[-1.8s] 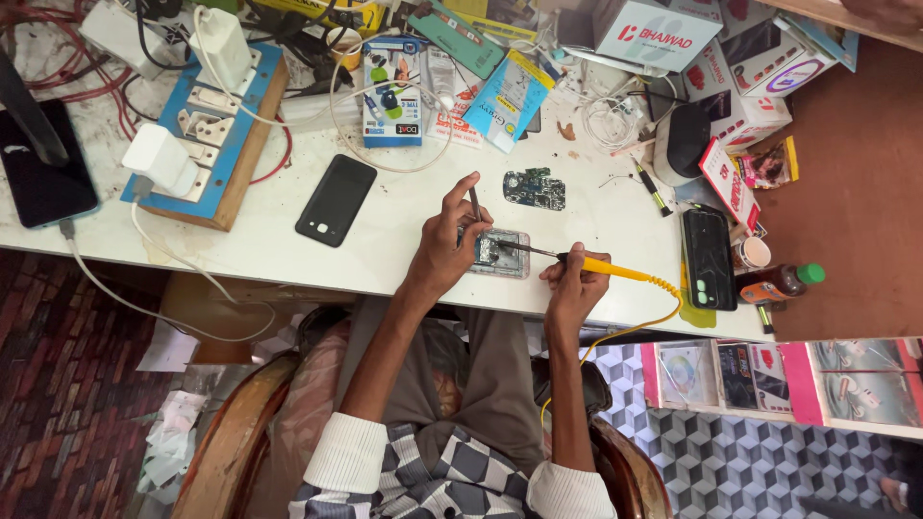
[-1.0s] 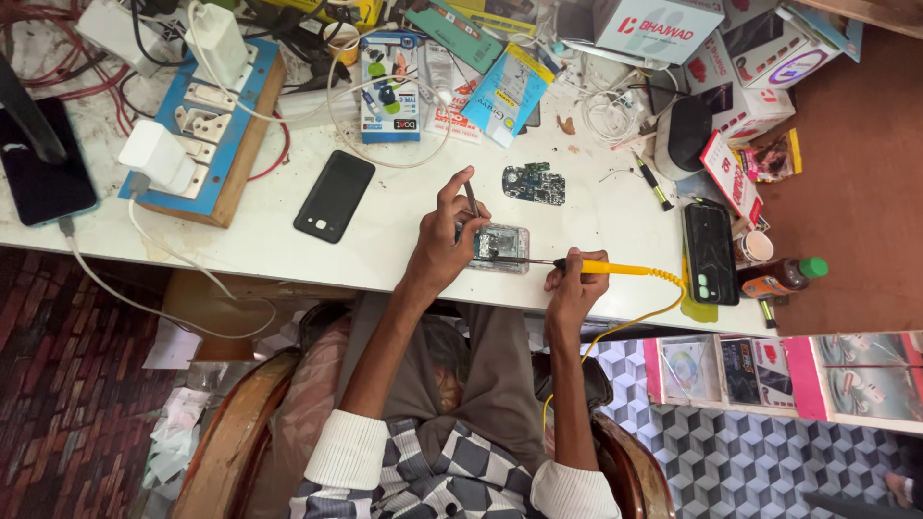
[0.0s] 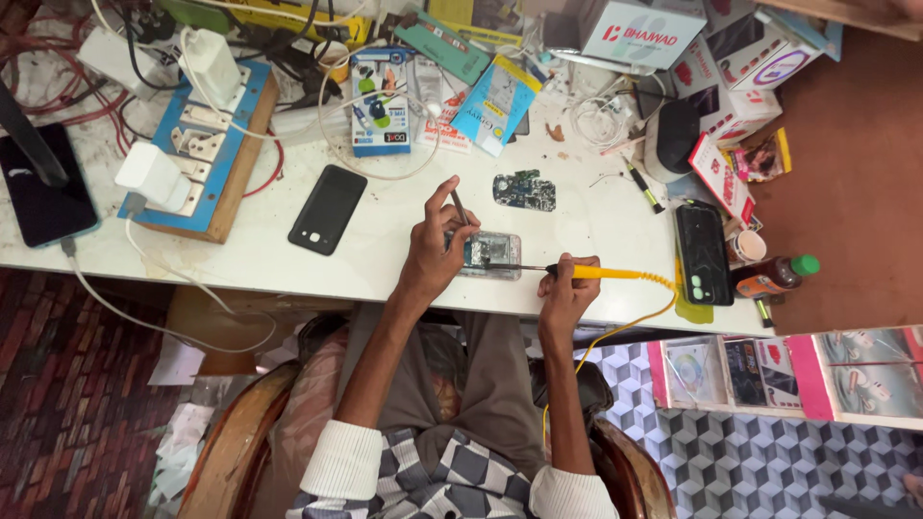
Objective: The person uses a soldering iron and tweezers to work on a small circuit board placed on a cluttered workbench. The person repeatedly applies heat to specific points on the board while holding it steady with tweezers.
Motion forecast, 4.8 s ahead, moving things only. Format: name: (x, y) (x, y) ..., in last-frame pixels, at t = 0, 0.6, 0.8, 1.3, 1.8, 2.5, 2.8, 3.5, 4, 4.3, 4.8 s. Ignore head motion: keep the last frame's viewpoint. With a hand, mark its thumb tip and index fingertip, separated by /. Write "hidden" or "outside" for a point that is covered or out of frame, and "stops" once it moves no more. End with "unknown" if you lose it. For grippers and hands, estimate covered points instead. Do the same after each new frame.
yellow soldering iron: (578, 272) (583, 251) (591, 248) (583, 258) stops
right hand: (568, 255)/(568, 269) (572, 242)/(569, 243) (578, 236)/(579, 243) (571, 243)/(569, 255) stops

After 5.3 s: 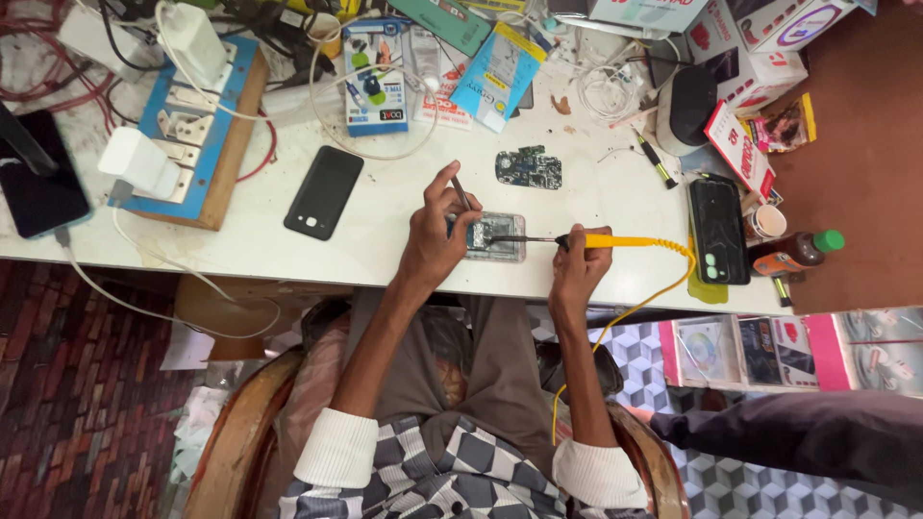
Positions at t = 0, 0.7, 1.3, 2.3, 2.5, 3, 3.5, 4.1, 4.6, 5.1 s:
yellow soldering iron: (590, 241) (595, 237) (595, 244) (580, 240) (578, 240) (575, 238) (568, 238) (569, 239) (578, 242) (576, 242)
right hand: (580, 224)/(579, 239) (588, 222)/(584, 235) (583, 227)/(584, 235) (566, 222)/(568, 233) (565, 224)/(567, 234) (559, 225)/(563, 234) (550, 225)/(553, 232) (551, 226)/(553, 232) (562, 226)/(567, 236) (559, 227)/(562, 237)

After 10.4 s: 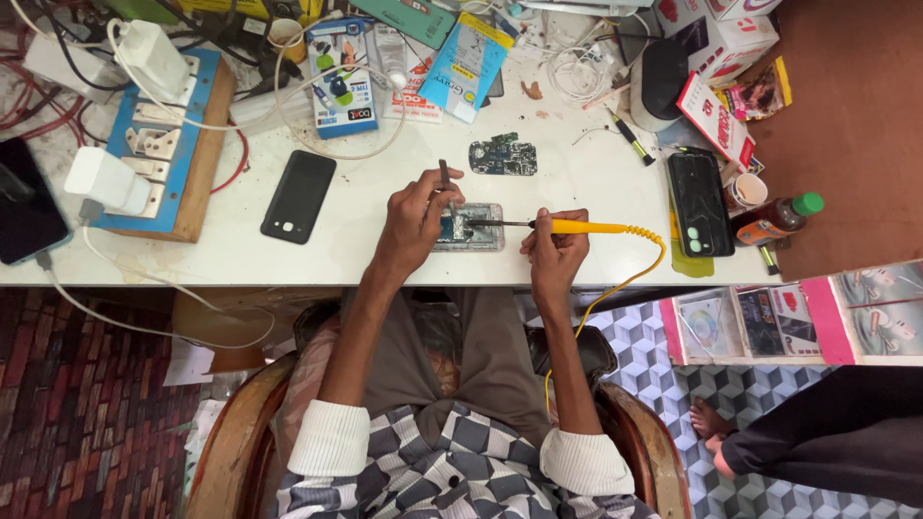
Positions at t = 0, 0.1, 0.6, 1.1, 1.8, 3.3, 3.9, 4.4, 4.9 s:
metal tweezers: (447, 186) (449, 190) (455, 187) (454, 185) (444, 179) (416, 202) (367, 194) (401, 249) (401, 226)
left hand: (452, 191)/(456, 177) (454, 194)/(460, 180) (457, 193)/(464, 183) (457, 194)/(462, 190) (452, 196)/(454, 161) (398, 176)/(423, 182) (381, 238)/(357, 189) (378, 211)/(395, 221) (394, 204)/(410, 213)

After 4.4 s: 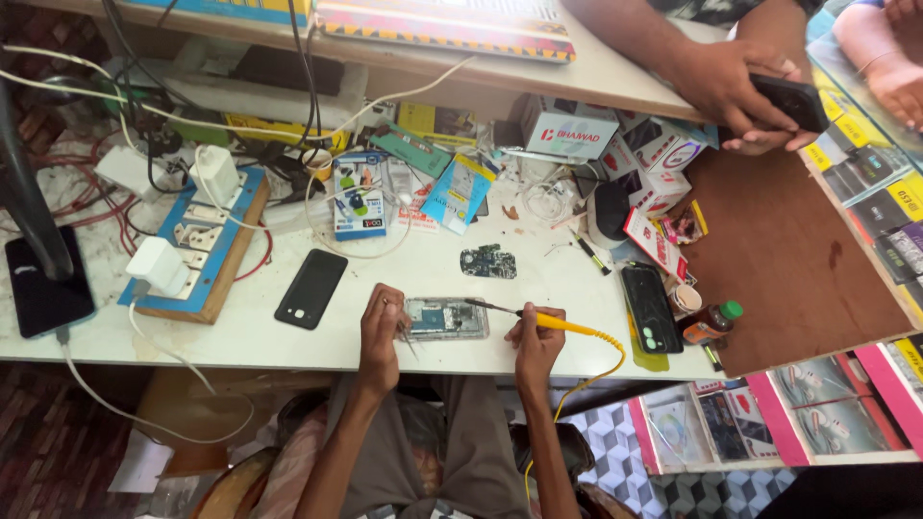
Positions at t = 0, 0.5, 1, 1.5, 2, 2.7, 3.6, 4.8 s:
metal tweezers: (407, 337) (408, 318) (420, 292) (418, 294) (426, 297) (386, 337) (403, 290) (426, 287)
left hand: (391, 304)/(403, 314) (403, 300)/(415, 308) (411, 270)/(427, 286) (400, 269)/(416, 260) (413, 282)/(424, 294) (370, 336)/(359, 331) (412, 287)/(397, 286) (422, 281)/(430, 283)

